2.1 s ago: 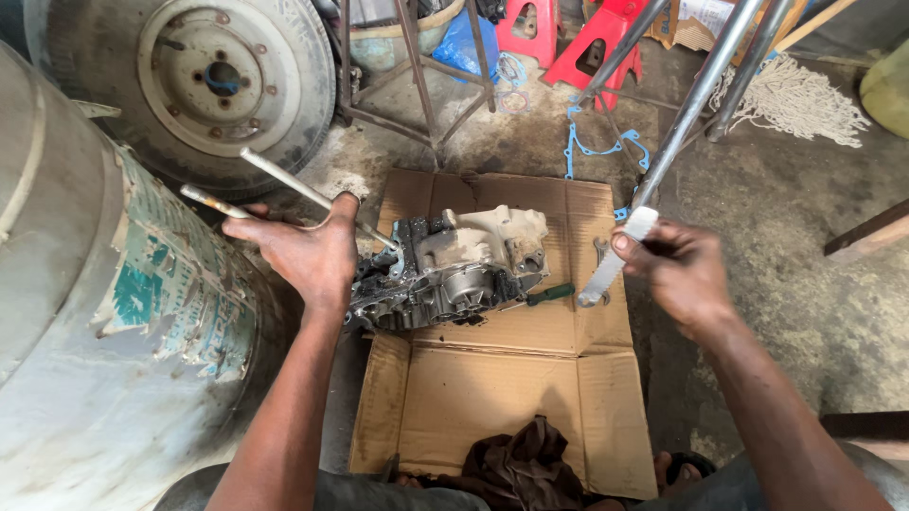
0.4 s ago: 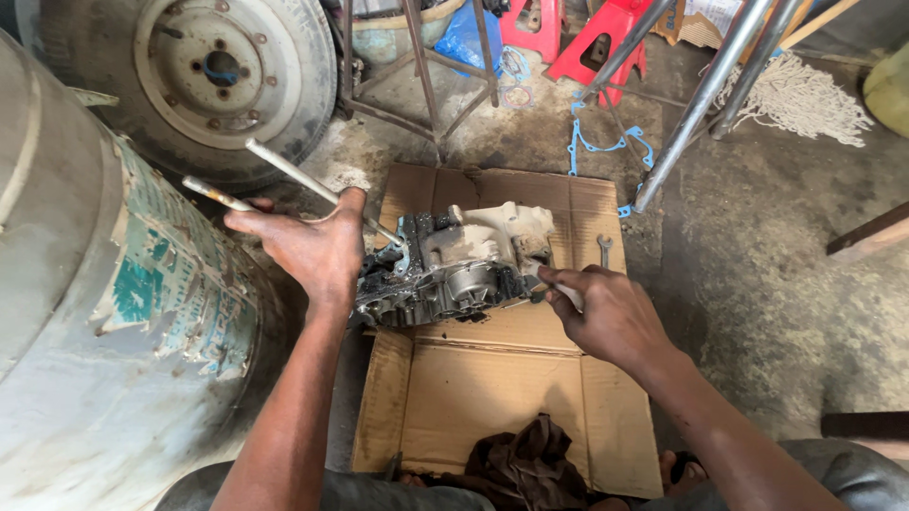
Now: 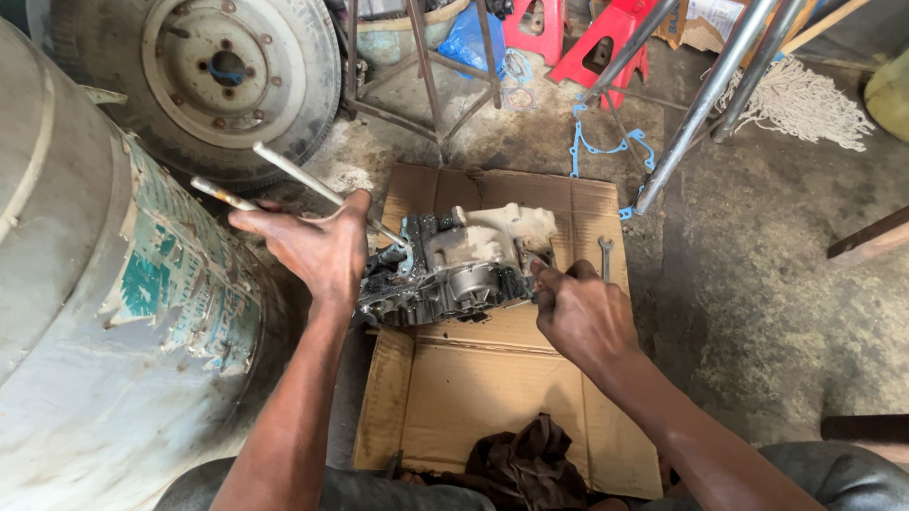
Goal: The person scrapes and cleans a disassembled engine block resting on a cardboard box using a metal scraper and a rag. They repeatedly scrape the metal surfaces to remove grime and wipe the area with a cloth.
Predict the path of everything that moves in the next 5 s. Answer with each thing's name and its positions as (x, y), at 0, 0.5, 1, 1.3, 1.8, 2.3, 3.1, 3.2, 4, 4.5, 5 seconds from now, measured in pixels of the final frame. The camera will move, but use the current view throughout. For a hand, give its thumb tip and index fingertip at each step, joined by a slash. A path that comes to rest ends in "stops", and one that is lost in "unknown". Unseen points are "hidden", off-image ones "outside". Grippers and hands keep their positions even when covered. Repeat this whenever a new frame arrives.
flat metal scraper blade: (540, 264) (537, 263) (537, 262) (543, 268) (547, 278) (541, 263) (539, 255) (556, 275) (551, 268) (558, 264) (560, 252)
left hand: (356, 193)/(250, 198) (360, 190)/(258, 188) (354, 191)/(257, 198) (355, 190)/(254, 197) (357, 189)/(256, 193) (358, 191)/(251, 199) (361, 190)/(246, 205) (358, 186)/(247, 196) (357, 185)/(230, 200) (355, 187)/(243, 196) (352, 183)/(248, 194)
right hand: (553, 290)/(542, 273) (546, 288)/(540, 275) (557, 292)/(557, 282) (558, 295)/(547, 279) (558, 293)/(545, 280) (555, 285)/(540, 265) (562, 284)/(550, 257) (551, 282)/(544, 269) (556, 284)/(544, 256) (551, 265)/(543, 247) (565, 266)/(549, 228)

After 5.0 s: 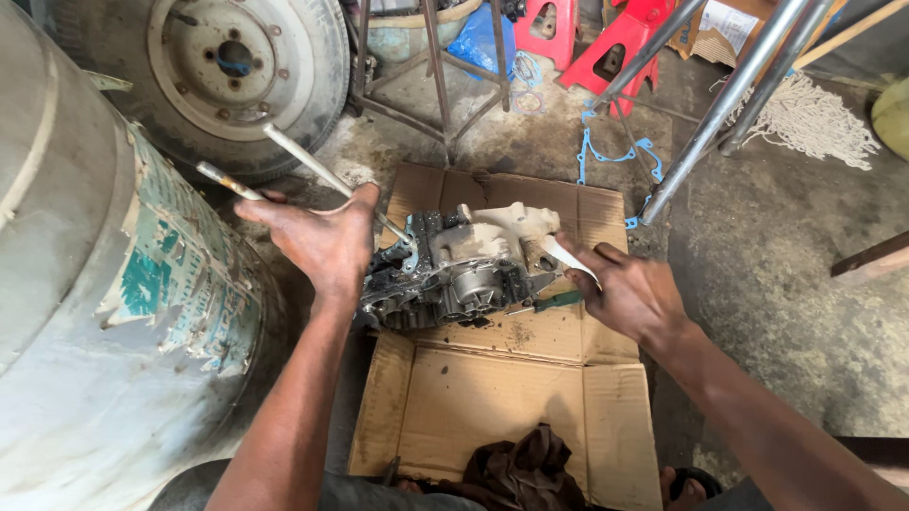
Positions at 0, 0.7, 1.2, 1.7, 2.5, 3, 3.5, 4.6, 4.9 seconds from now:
flat metal scraper blade: (571, 261) (578, 242) (563, 248) (570, 244) (556, 241) (581, 257) (567, 246) (573, 241) (554, 245)
left hand: (364, 183)/(257, 189) (365, 181)/(267, 182) (367, 178)/(278, 179) (364, 173)/(268, 169) (367, 171)/(250, 175) (364, 170)/(279, 170) (366, 174)/(282, 173) (373, 172)/(252, 171) (374, 178)/(259, 169)
right hand: (576, 276)/(561, 237) (589, 257)/(577, 242) (573, 266)/(553, 245) (600, 282)/(575, 247) (555, 252)/(545, 233) (573, 277)/(571, 238) (559, 252)/(557, 243) (565, 243)/(559, 240) (566, 257)/(556, 240)

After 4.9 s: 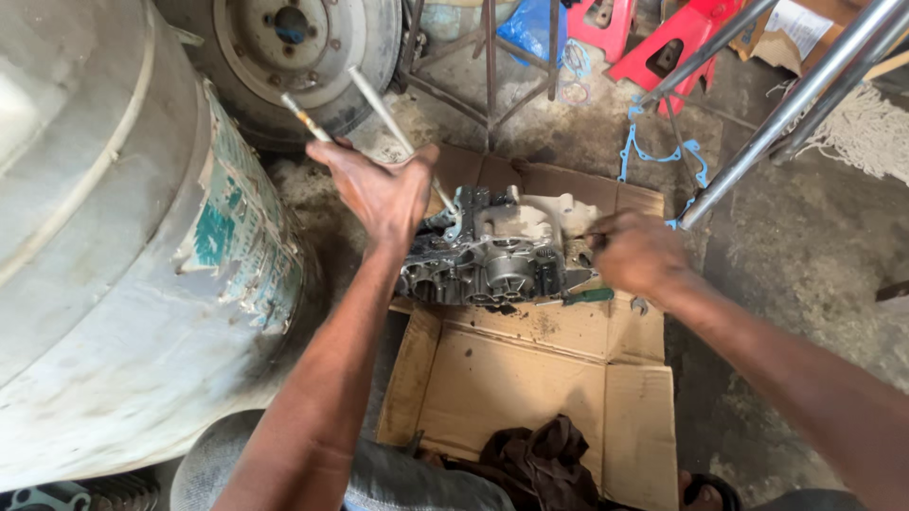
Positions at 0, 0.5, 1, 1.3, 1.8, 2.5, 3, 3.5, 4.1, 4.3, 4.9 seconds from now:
engine crankcase with long studs: (491, 250) (493, 251) (496, 251) (495, 249) (531, 275) (476, 276) (489, 292) (491, 276) (489, 267) stops
flat metal scraper blade: (589, 238) (628, 232) (618, 223) (613, 222) (651, 259) (605, 273) (584, 301) (582, 293) (564, 286) (560, 289) (575, 272)
left hand: (424, 157)/(314, 140) (426, 151)/(328, 144) (423, 161)/(327, 153) (424, 155)/(328, 152) (507, 132)/(414, 67) (444, 158)/(363, 110) (524, 228)/(524, 196) (564, 248)/(549, 247) (533, 257)/(554, 218) (538, 255)/(560, 215) (547, 232)/(560, 211)
right hand: (601, 251)/(591, 234) (625, 233)/(611, 224) (610, 225)/(601, 218) (605, 227)/(605, 217) (651, 278)/(648, 257) (624, 298)/(614, 279) (596, 318)/(591, 297) (597, 306)/(603, 294) (596, 289)/(578, 281) (598, 290)/(580, 272) (598, 285)/(598, 282)

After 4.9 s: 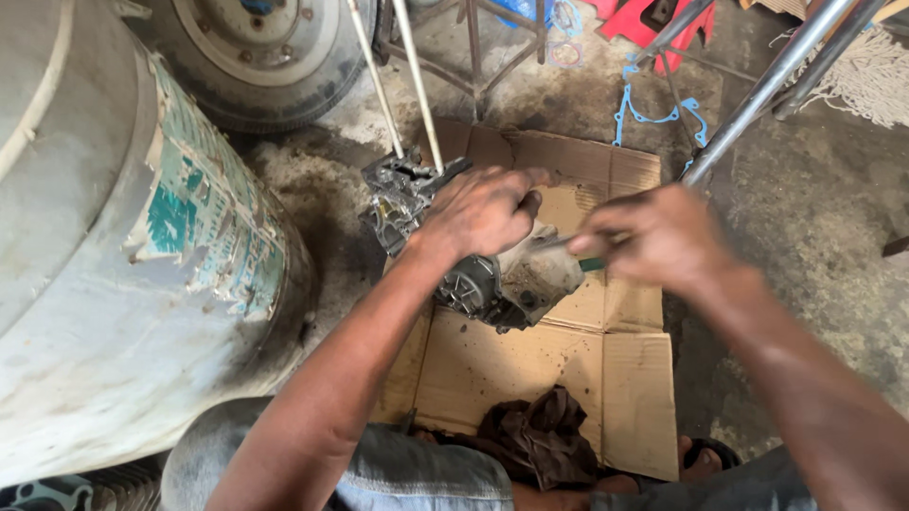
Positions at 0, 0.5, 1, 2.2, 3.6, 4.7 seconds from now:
flat metal scraper blade: (561, 241) (576, 234) (547, 240) (547, 230) (573, 210) (587, 211)
left hand: (528, 201)/(542, 179) (527, 213)/(543, 178) (525, 229)/(539, 192) (562, 202)/(551, 176) (547, 196)/(556, 164) (541, 192)/(554, 147)
right hand: (586, 253)/(585, 251) (631, 226)/(587, 219) (554, 244)/(551, 220) (664, 145)/(608, 196) (713, 123)/(645, 173) (659, 137)/(627, 152)

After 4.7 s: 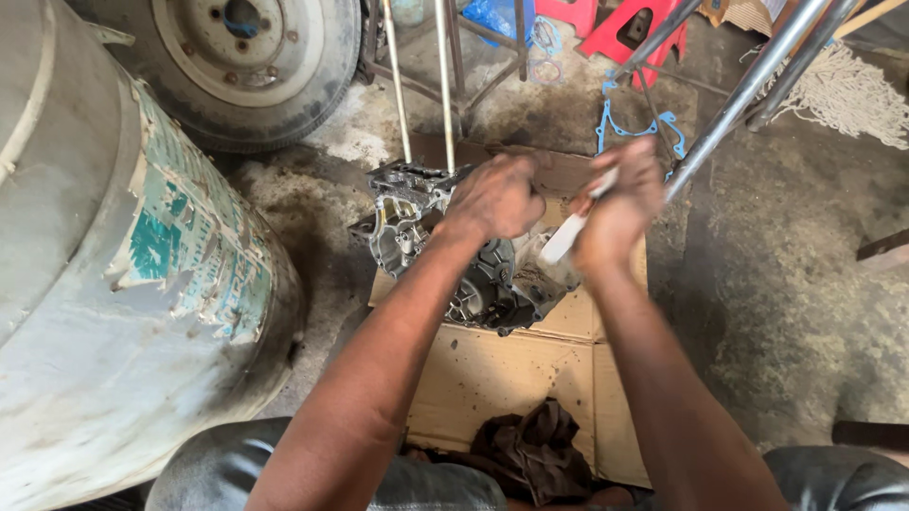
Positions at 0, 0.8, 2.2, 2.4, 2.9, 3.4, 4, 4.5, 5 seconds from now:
flat metal scraper blade: (577, 221) (573, 236) (577, 240) (577, 223) (586, 231) (564, 229) (598, 236) (560, 266) (566, 245)
left hand: (531, 202)/(542, 158) (532, 200)/(550, 177) (534, 205)/(547, 180) (535, 201)/(552, 177) (535, 197)/(543, 175) (539, 202)/(546, 183) stops
right hand: (646, 148)/(615, 162) (590, 189)/(590, 189) (620, 171)/(603, 192) (613, 166)/(591, 193) (625, 191)/(590, 227) (576, 194)/(556, 230) (567, 258)/(568, 258) (559, 268)/(534, 274) (545, 260)/(541, 267)

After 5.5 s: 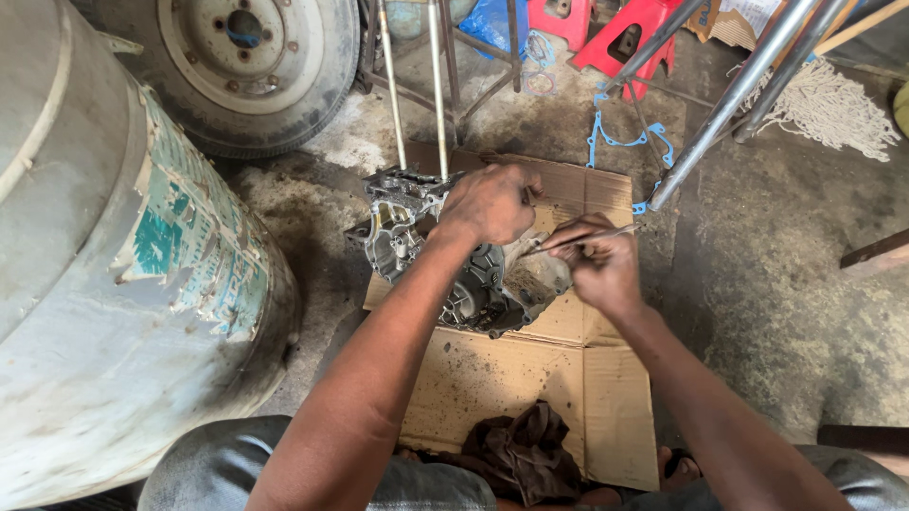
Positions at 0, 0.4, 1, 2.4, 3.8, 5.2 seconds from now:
flat metal scraper blade: (579, 241) (562, 249) (561, 244) (526, 263) (543, 260) (600, 262)
left hand: (516, 217)/(534, 193) (519, 218)/(534, 193) (512, 221)/(533, 191) (515, 222)/(532, 194) (513, 223)/(533, 195) (500, 229)/(527, 197)
right hand: (554, 242)/(547, 246) (555, 252)/(539, 254) (553, 254)/(536, 253) (540, 283)/(518, 272) (531, 268)/(525, 269) (573, 272)/(569, 275)

